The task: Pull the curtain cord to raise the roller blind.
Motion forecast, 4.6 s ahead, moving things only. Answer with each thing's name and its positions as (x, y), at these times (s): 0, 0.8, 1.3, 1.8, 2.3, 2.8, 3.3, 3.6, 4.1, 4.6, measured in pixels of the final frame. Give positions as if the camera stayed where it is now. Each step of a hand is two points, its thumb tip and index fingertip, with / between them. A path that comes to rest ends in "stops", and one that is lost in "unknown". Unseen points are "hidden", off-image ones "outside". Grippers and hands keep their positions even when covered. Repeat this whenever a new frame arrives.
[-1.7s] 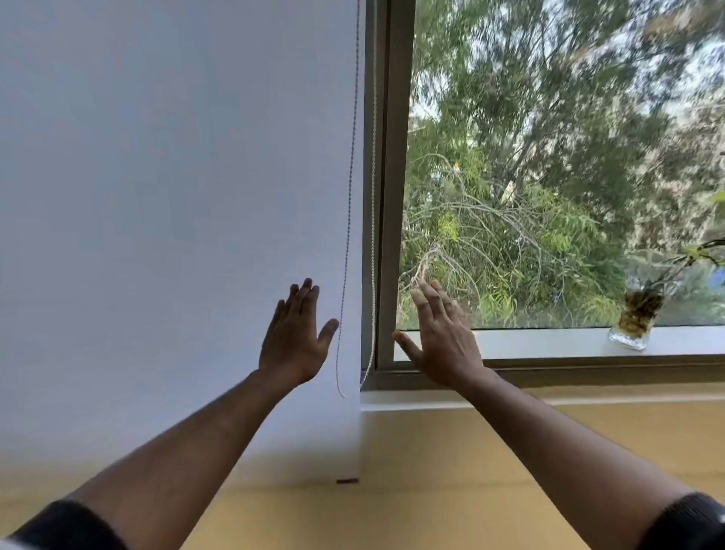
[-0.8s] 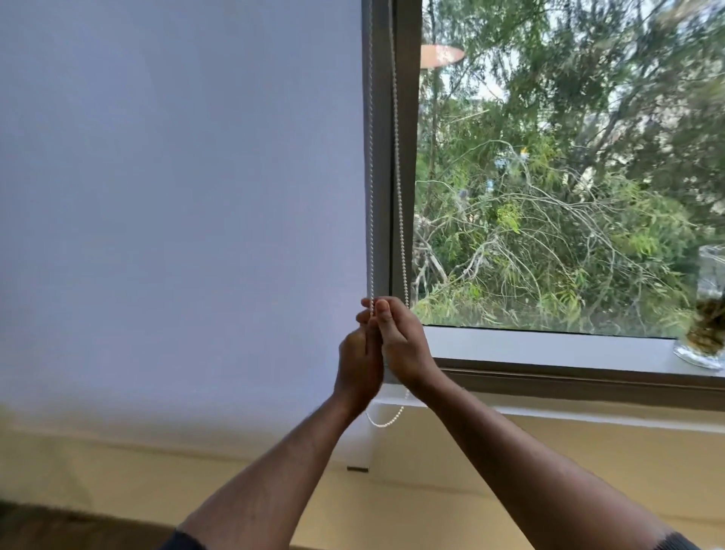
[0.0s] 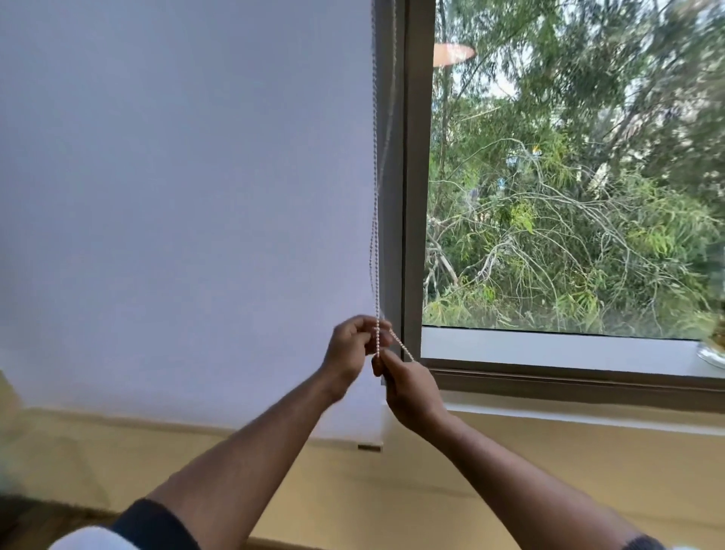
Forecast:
white beaded cord loop: (377, 261) (369, 233) (375, 239) (377, 266) (374, 221) (377, 203) (378, 234) (377, 173) (387, 207) (381, 199)
white roller blind: (189, 215) (191, 199) (213, 200) (212, 188) (198, 175) (194, 162) (193, 143) (192, 134) (195, 118) (193, 95)
left hand: (367, 337)/(388, 331) (368, 277)/(366, 316) (386, 326)/(397, 355) (365, 183)/(389, 221) (373, 263)/(376, 311) (384, 319)/(384, 352) (350, 197)/(385, 225) (365, 178)/(369, 227) (385, 249)/(388, 291) (350, 233)/(386, 258)
right hand: (386, 371)/(378, 370) (388, 332)/(373, 339) (374, 279)/(364, 288) (379, 345)/(374, 349) (393, 329)/(381, 345) (372, 242)/(355, 249) (378, 328)/(372, 331) (374, 337)/(371, 338) (391, 191)/(370, 190) (377, 255)/(369, 254)

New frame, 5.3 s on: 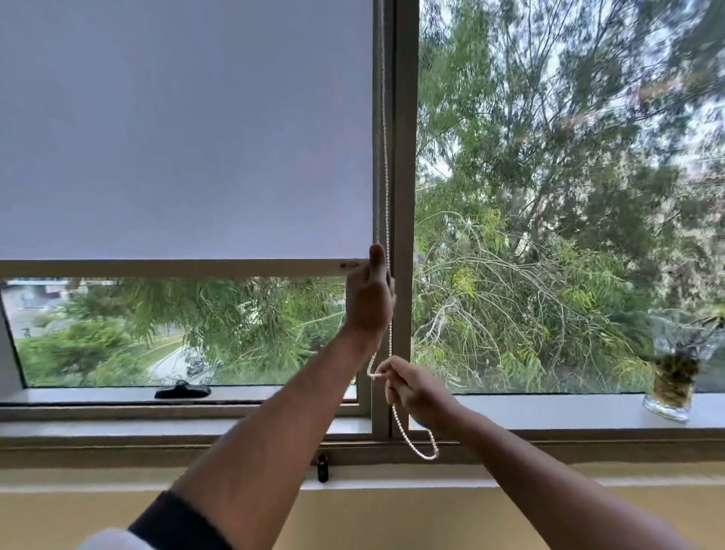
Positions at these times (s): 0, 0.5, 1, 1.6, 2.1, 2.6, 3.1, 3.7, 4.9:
white beaded cord loop: (387, 238) (385, 235) (370, 254) (362, 232) (374, 192) (357, 225) (372, 213) (388, 199) (376, 137)
white roller blind: (187, 137) (187, 122) (147, 101) (126, 73) (117, 25) outside outside outside outside
left hand: (376, 245)/(384, 283) (399, 315)/(401, 349) (344, 280)/(360, 282) (358, 179)/(368, 228) (387, 264)/(391, 308) (341, 206)/(368, 221) (363, 164)/(373, 217) (392, 245)/(404, 287) (374, 128)/(381, 174)
right hand: (388, 377)/(377, 382) (385, 260)/(370, 261) (372, 298)/(364, 303) (375, 298)/(362, 307) (371, 205)/(354, 205) (355, 277)/(347, 288) (365, 297)/(359, 307) (385, 162)/(372, 163) (381, 244)/(368, 256)

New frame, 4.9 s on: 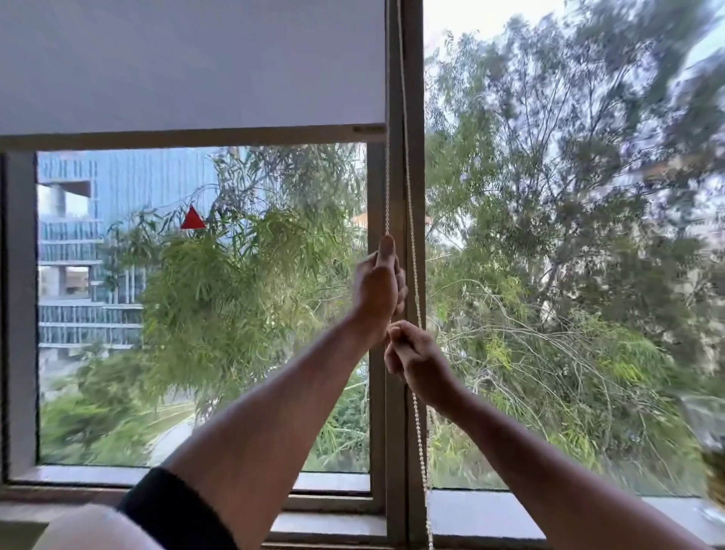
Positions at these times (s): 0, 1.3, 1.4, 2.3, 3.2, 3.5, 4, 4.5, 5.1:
white beaded cord loop: (389, 244) (383, 271) (388, 271) (409, 235) (392, 234) (385, 182) (396, 216) (400, 213) (376, 214)
white roller blind: (193, 73) (189, 47) (191, 47) (182, 29) outside outside outside outside outside
left hand: (387, 238)/(392, 276) (380, 200)/(397, 233) (388, 201)/(395, 238) (411, 221)/(419, 264) (397, 142)/(402, 167) (382, 177)/(384, 209) (400, 235)/(407, 267) (363, 202)/(402, 235) (373, 123)/(379, 153)
right hand: (394, 333)/(381, 346) (381, 302)/(375, 314) (379, 305)/(376, 319) (410, 167)/(390, 167) (389, 279)/(379, 290) (388, 296)/(377, 309) (409, 162)/(386, 164) (397, 184)/(385, 185) (373, 272)/(367, 286)

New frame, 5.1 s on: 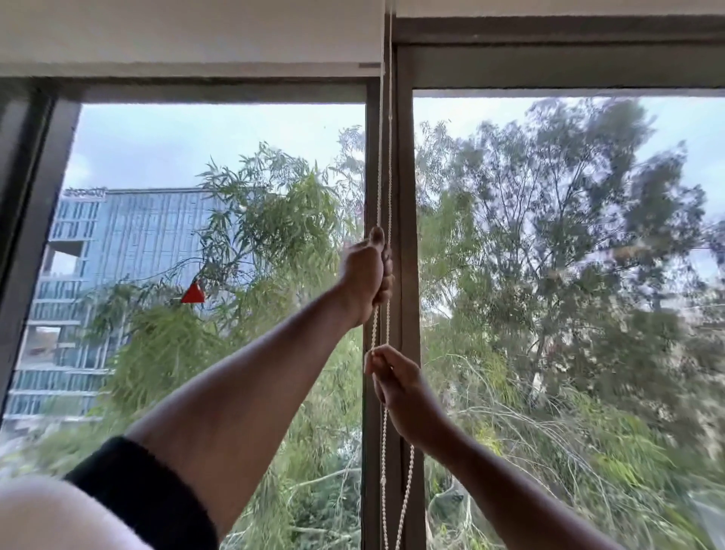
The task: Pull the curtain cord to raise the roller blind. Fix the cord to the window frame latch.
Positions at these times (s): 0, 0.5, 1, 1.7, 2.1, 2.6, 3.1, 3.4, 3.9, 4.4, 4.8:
white beaded cord loop: (378, 306) (395, 275) (397, 244) (392, 222) (379, 256) (370, 448) (329, 524) (355, 505) (332, 548) (310, 542) (298, 545)
white roller blind: (191, 39) (179, 26) (175, 4) outside (167, 11) hidden hidden hidden hidden hidden hidden
left hand: (377, 228)/(383, 256) (397, 282)/(407, 314) (372, 314)/(404, 350) (392, 209)/(398, 231) (374, 248)/(379, 271) (332, 421)/(340, 460) outside outside outside outside outside
right hand: (374, 360)/(368, 375) (405, 280)/(386, 277) (395, 258)/(387, 256) (393, 325)/(383, 334) (375, 349)/(365, 362) (340, 499)/(332, 523) outside outside outside outside outside

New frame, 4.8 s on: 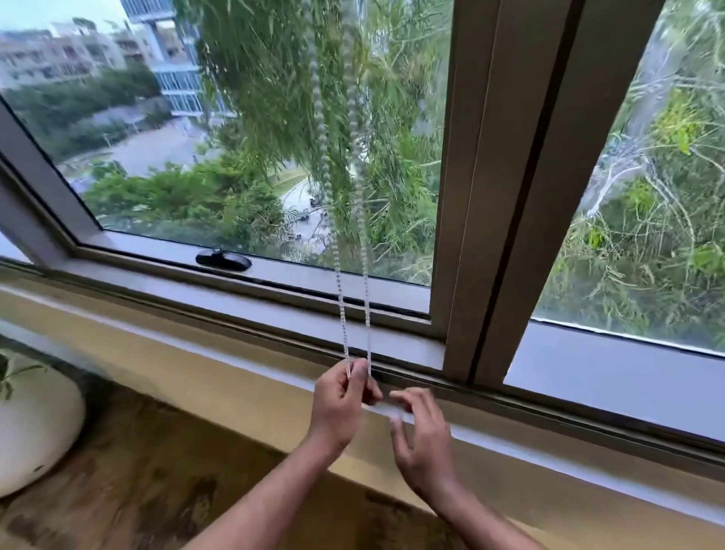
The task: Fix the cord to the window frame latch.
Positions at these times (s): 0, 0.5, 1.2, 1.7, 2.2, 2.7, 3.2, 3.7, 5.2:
white beaded cord loop: (336, 249) (356, 247) (378, 254) (452, 271) (413, 292) (470, 257) (448, 251) (356, 247) (275, 247)
black cord weight: hidden hidden (368, 416) (370, 429) (357, 444) (364, 423) (364, 425) (355, 414) (292, 382)
left hand: (362, 358)/(374, 383) (365, 386)/(359, 382) (356, 394)/(345, 382) (368, 403)/(356, 396) (364, 424)/(364, 411) (363, 404)/(391, 407) (368, 401)/(389, 395) (350, 388)/(373, 378) (291, 367)/(291, 363)
right hand: (393, 414)/(391, 397) (362, 402)/(382, 386) (348, 417)/(367, 416) (358, 430)/(370, 424) (340, 440)/(358, 434) (354, 426)/(370, 417) (397, 402)/(387, 412) (384, 396)/(382, 408) (345, 398)/(338, 390)

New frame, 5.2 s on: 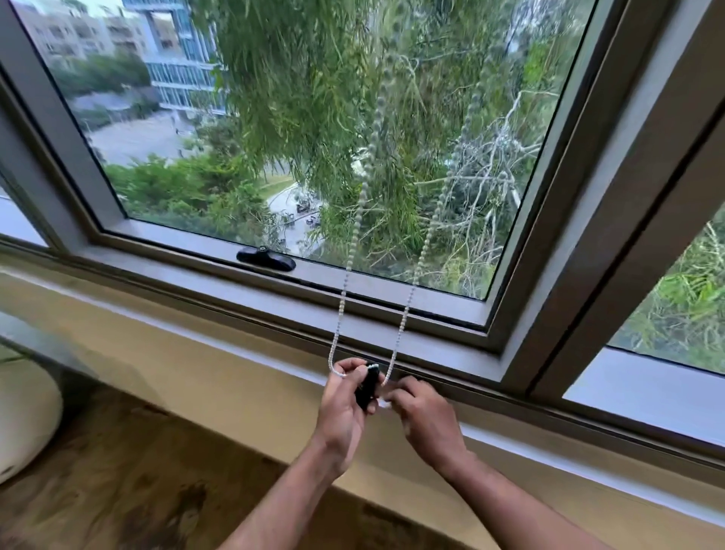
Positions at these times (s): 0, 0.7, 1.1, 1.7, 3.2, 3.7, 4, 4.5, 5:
white beaded cord loop: (352, 249) (435, 271) (451, 272) (499, 271) (601, 276) (585, 273) (601, 272) (600, 266) (515, 263)
black cord weight: (367, 386) (401, 401) (413, 412) (409, 419) (410, 413) (409, 415) (409, 418) (414, 412) (420, 413)
small chrome cap: hidden (419, 400) (430, 396) (425, 402) (422, 403) (428, 406) (429, 406) (434, 400) (438, 401)
left hand: (363, 370)/(363, 367) (404, 386)/(401, 383) (413, 398)/(413, 392) (413, 407)/(408, 395) (432, 427)/(418, 399) (427, 424)/(417, 401) (431, 424)/(423, 402) (432, 413)/(426, 399) (435, 415)/(427, 401)
right hand: (396, 405)/(387, 397) (422, 411)/(429, 393) (436, 406)/(437, 385) (429, 407)/(424, 388) (435, 411)/(426, 391) (442, 416)/(432, 395) (449, 421)/(433, 394) (450, 414)/(434, 393) (447, 413)/(440, 390)

